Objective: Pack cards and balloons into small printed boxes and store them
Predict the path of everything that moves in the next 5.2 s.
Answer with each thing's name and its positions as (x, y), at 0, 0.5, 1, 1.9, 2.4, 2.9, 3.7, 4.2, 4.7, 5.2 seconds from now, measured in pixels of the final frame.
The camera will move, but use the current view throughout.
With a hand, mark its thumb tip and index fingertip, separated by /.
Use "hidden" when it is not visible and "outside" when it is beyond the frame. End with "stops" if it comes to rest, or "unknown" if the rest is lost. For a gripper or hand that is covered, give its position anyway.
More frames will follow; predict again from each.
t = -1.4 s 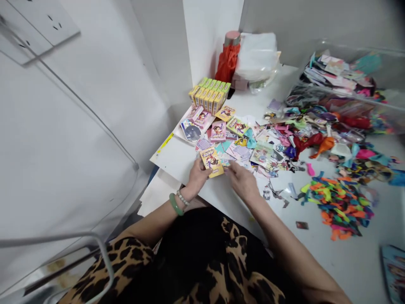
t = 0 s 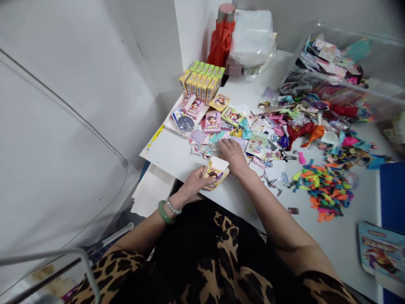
yellow printed box: (215, 173) (206, 166) (217, 172) (247, 198) (244, 177) (261, 191) (279, 202) (282, 203) (286, 204) (285, 206)
teal card: hidden (223, 150) (245, 137) (241, 194) hidden hidden hidden hidden hidden hidden
small dark picture card: hidden hidden hidden hidden (262, 180) (281, 182) hidden hidden hidden hidden
small orange and teal balloons: hidden hidden hidden hidden hidden hidden hidden (303, 203) (323, 209) hidden
left hand: (219, 180)/(214, 173) (211, 174)/(208, 168) (219, 177)/(215, 174) (236, 204)/(233, 198) (241, 182)/(234, 174) (252, 196)/(246, 188) (265, 206)/(258, 197) (266, 207)/(259, 199) (270, 208)/(263, 201) (268, 214)/(265, 206)
right hand: (221, 153)/(217, 147) (229, 154)/(229, 147) (254, 141)/(256, 144) (257, 206)/(248, 201) (263, 185)/(264, 183) (292, 185)/(291, 187) (305, 203)/(299, 196) (303, 208)/(305, 201) (335, 208)/(336, 208) (284, 208)/(267, 201)

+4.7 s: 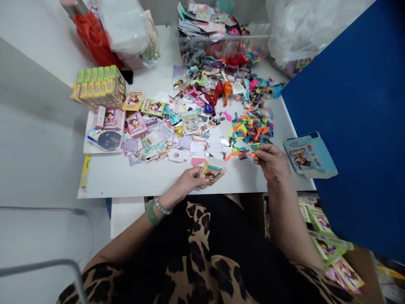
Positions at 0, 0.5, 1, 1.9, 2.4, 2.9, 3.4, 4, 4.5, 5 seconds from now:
yellow printed box: (212, 173) (211, 176) (186, 159) (182, 161) (187, 166) (189, 172) (191, 175) (202, 187) (202, 196) (199, 200)
red balloon: (211, 99) (211, 99) (211, 99) (214, 104) (194, 158) (188, 171) (192, 176) (197, 181) hidden hidden
left hand: (213, 181)/(210, 177) (214, 186)/(212, 180) (188, 168)/(188, 161) (182, 168)/(183, 164) (191, 173)/(190, 169) (193, 181)/(192, 175) (198, 183)/(195, 180) (201, 198)/(206, 188) (201, 181)/(208, 189) (199, 186)/(202, 184)
right hand: (256, 151)/(260, 150) (223, 174)/(210, 176) (207, 130)/(203, 131) (217, 110)/(218, 112) (201, 148)/(202, 151) (200, 170)/(188, 173) (204, 174)/(197, 178) (207, 182)/(208, 183) (207, 184)/(207, 187) (208, 189)/(200, 186)

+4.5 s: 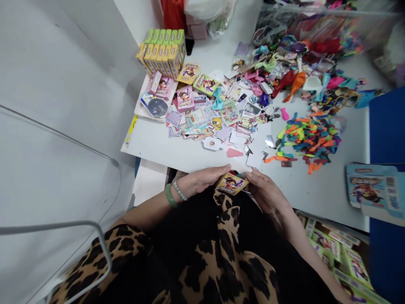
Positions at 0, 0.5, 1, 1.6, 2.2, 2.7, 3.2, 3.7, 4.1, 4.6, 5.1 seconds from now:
yellow printed box: (232, 183) (224, 186) (226, 184) (227, 185) (292, 199) hidden hidden hidden hidden hidden hidden
pink printed box: (185, 98) (185, 98) (185, 98) (185, 98) (185, 98) (185, 98) (185, 98) (185, 98) (179, 103) (209, 133) (222, 166)
left hand: (235, 168)/(239, 179) (228, 174)/(230, 172) (230, 177)/(235, 176) (231, 173)/(234, 177) (244, 158)/(241, 151) (228, 161)/(233, 161) (211, 159)/(215, 159) (208, 145)/(213, 142) (193, 106)/(181, 87) (206, 145)/(206, 117) (228, 173)/(227, 170)
right hand: (243, 173)/(239, 177) (238, 179)/(229, 174) (231, 176)/(234, 180) (238, 180)/(230, 179) (300, 192)/(291, 188) unknown

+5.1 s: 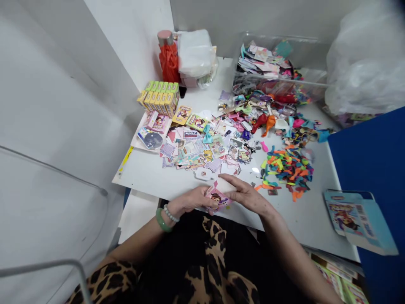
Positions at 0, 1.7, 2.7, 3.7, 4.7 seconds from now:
pink printed box: (216, 198) (212, 181) (202, 177) (213, 182) (208, 179)
left hand: (222, 207)/(221, 203) (213, 187)/(212, 177) (203, 181)/(201, 173) (215, 186)/(211, 181) (208, 183)/(208, 176)
right hand: (225, 194)/(217, 177) (231, 162)/(232, 153) (249, 159)/(248, 158) (247, 158)/(244, 154) (249, 188)/(253, 178)

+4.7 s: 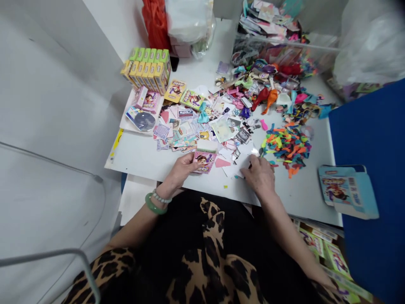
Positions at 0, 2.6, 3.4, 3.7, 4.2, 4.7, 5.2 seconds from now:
pink printed box: (204, 160) (218, 162) (225, 172) (228, 174) (238, 168) (228, 166) (217, 141)
small pink balloon: hidden (266, 125) (255, 152) hidden hidden hidden hidden
small green balloons: hidden hidden hidden (261, 149) (269, 153) (233, 156) hidden
left hand: (205, 164)/(204, 157) (221, 164)/(218, 160) (226, 175)/(225, 170) (230, 178)/(228, 173) (239, 174)/(236, 168) unknown
right hand: (245, 168)/(249, 158) (267, 127)/(262, 129) (259, 153)/(253, 153) (261, 154)/(256, 148) (268, 152)/(269, 152) (243, 165)/(229, 167) (245, 116)/(239, 115)

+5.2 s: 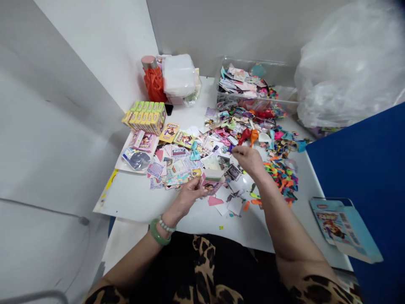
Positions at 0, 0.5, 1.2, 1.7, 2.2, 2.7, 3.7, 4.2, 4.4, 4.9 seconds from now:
pink printed box: (211, 182) (213, 188) (209, 205) (222, 214) (221, 224) (218, 251) (221, 246) (248, 236) hidden hidden
large orange balloon: (254, 136) (245, 146) (219, 196) (228, 197) (251, 162) stops
left hand: (210, 190)/(209, 184) (213, 194)/(211, 191) (217, 213)/(214, 201) (221, 223)/(219, 211) (221, 233)/(221, 214) unknown
right hand: (235, 155)/(230, 154) (247, 152)/(242, 152) (226, 209)/(211, 199) (238, 203)/(230, 201) (231, 217)/(227, 216) (228, 240)/(219, 234) (227, 238)/(217, 236) (260, 235)/(250, 229) unknown

